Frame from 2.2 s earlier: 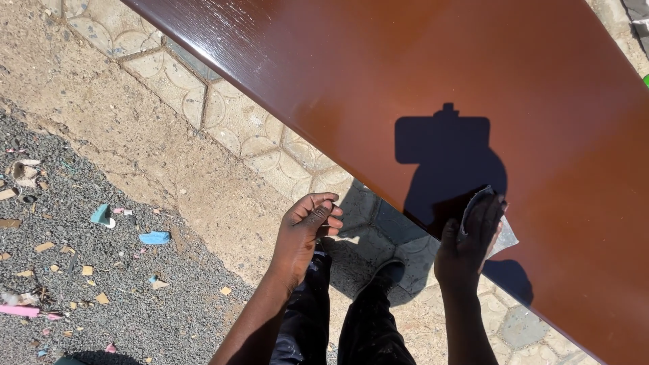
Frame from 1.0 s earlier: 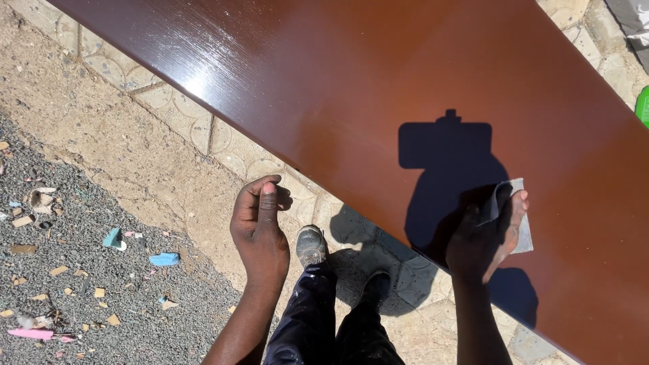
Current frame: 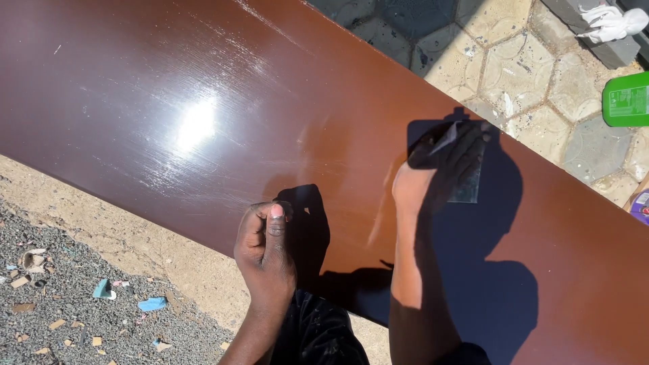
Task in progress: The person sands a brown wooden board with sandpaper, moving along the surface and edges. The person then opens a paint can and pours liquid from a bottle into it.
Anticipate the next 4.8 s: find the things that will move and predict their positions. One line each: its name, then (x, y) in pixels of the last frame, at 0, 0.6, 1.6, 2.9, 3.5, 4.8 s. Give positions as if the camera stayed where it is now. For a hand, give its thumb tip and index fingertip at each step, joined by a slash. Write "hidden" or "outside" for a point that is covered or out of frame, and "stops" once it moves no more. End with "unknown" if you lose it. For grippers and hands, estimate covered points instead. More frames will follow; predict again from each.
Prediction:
grey and pink sandpaper: (454, 164) (517, 182) outside (155, 158) (233, 210) outside
left hand: (273, 211)/(287, 219) (288, 181)/(302, 189) (56, 133)/(77, 126) (4, 179)/(96, 167) outside outside
right hand: (429, 144)/(463, 128) (495, 153)/(508, 152) (187, 15)/outside (125, 166)/(140, 135) (209, 213)/(236, 178) outside

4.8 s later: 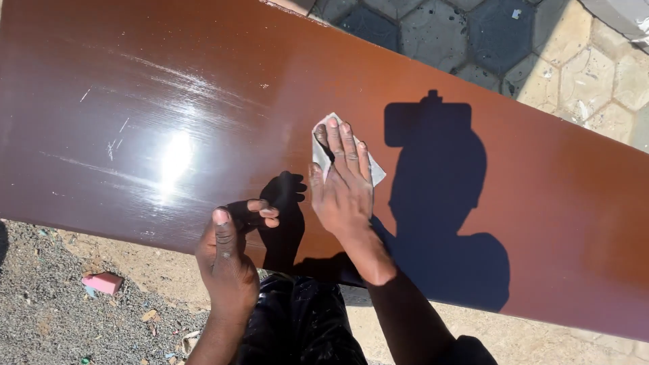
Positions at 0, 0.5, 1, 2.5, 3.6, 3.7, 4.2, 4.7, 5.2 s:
grey and pink sandpaper: (345, 155) (376, 107) (575, 168) (341, 98) (237, 46) (303, 49) outside (173, 2) (366, 126)
left hand: (221, 211)/(265, 207) (363, 169)/(393, 186) (307, 150)/(341, 160) outside/(0, 49) outside/(8, 55) outside/(8, 54) outside/(5, 52) outside/(7, 51) outside/(8, 52)
right hand: (323, 167)/(331, 131) (353, 118)/(368, 79) (546, 158)/(587, 143) (314, 56)/(351, 62) (234, 79)/(252, 46) (301, 90)/(318, 54) (88, 25)/outside (128, 19)/outside (336, 99)/(381, 103)

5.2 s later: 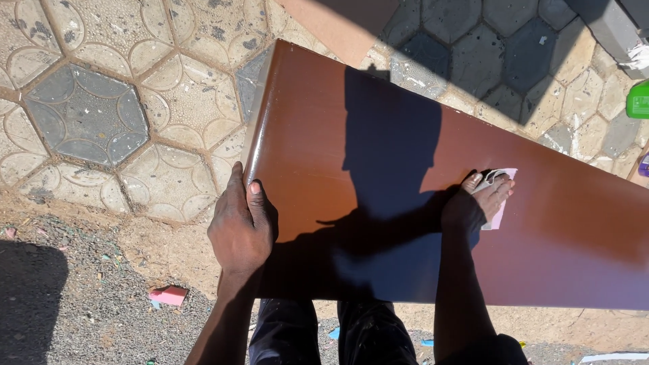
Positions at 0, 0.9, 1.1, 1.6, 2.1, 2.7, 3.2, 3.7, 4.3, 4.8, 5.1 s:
grey and pink sandpaper: (496, 197) (314, 98) (326, 70) (378, 95) (338, 249) (420, 268) (343, 277) (305, 282) (250, 303) (255, 307) (265, 295)
left hand: (254, 184)/(239, 165) (243, 227)/(232, 201) (214, 286)/(224, 256) (174, 310)/(199, 282) (236, 293)/(222, 277) (267, 315)/(303, 297) (221, 316)/(259, 292) (223, 315)/(242, 288) (234, 311)/(242, 286) (252, 298)/(250, 308) (257, 290)/(259, 293)
right hand: (470, 173)/(502, 176) (277, 118)/(277, 70) (276, 94)/(300, 41) (327, 95)/(350, 60) (305, 278)/(308, 241) (385, 271)/(414, 242) (313, 301)/(321, 267) (301, 321)/(295, 294) (329, 279)/(322, 274) (343, 275)/(336, 268) (339, 281)/(332, 270)

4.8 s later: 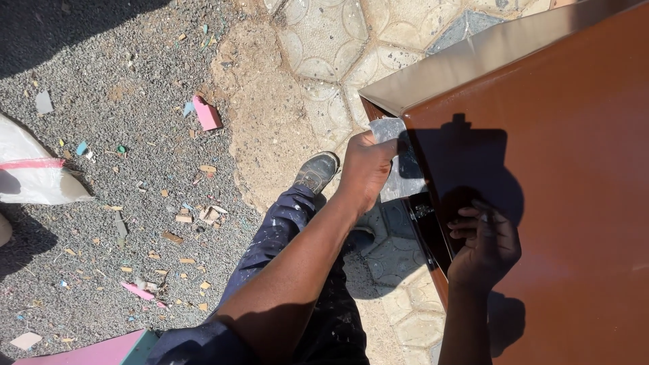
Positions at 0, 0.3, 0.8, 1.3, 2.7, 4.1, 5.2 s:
grey and pink sandpaper: (398, 159) (397, 164) (490, 175) (497, 255) (505, 227) outside (589, 312)
left hand: (411, 148)/(387, 157) (395, 154)/(393, 157) (453, 220)/(507, 191) (442, 258)/(481, 260) (401, 165)/(426, 192) outside (599, 259)/(589, 267)
right hand: (487, 215)/(477, 205) (481, 215)/(474, 203) (547, 249)/(509, 189) (514, 266)/(514, 243) (470, 189)/(526, 199) outside (572, 297)/(610, 284)

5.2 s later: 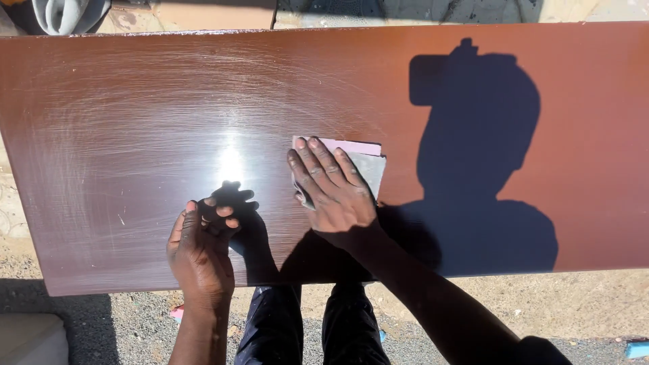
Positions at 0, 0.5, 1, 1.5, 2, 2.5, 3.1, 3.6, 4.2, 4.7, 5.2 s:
grey and pink sandpaper: (343, 170) (264, 133) (409, 89) (106, 155) (114, 230) (90, 208) (265, 245) outside outside outside outside
left hand: (192, 205)/(211, 207) (224, 133)/(253, 130) (4, 197)/(47, 188) (46, 273)/(66, 258) (38, 322)/(55, 304) (52, 364)/(66, 346) (96, 333)/(121, 316) outside outside outside outside
right hand: (312, 186)/(305, 147) (218, 129)/(211, 83) (394, 78)/(432, 55) (53, 201)/(19, 178) (66, 291)/(61, 275) (93, 260)/(83, 248) (255, 284)/(205, 261) outside outside outside outside

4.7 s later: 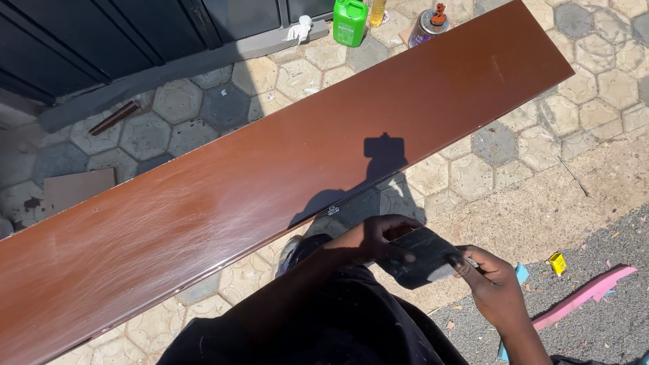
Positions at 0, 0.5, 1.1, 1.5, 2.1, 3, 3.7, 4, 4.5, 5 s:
grey and pink sandpaper: (421, 258) (455, 177) (573, 138) (606, 89) outside outside outside outside (357, 10) (357, 10)
left hand: (411, 255)/(419, 227) (513, 124)/(476, 126) outside outside outside outside outside outside outside (451, 19)/(450, 24)
right hand: (451, 260)/(445, 257) (612, 184)/(600, 210) outside outside outside outside outside outside outside (444, 8)/(440, 17)

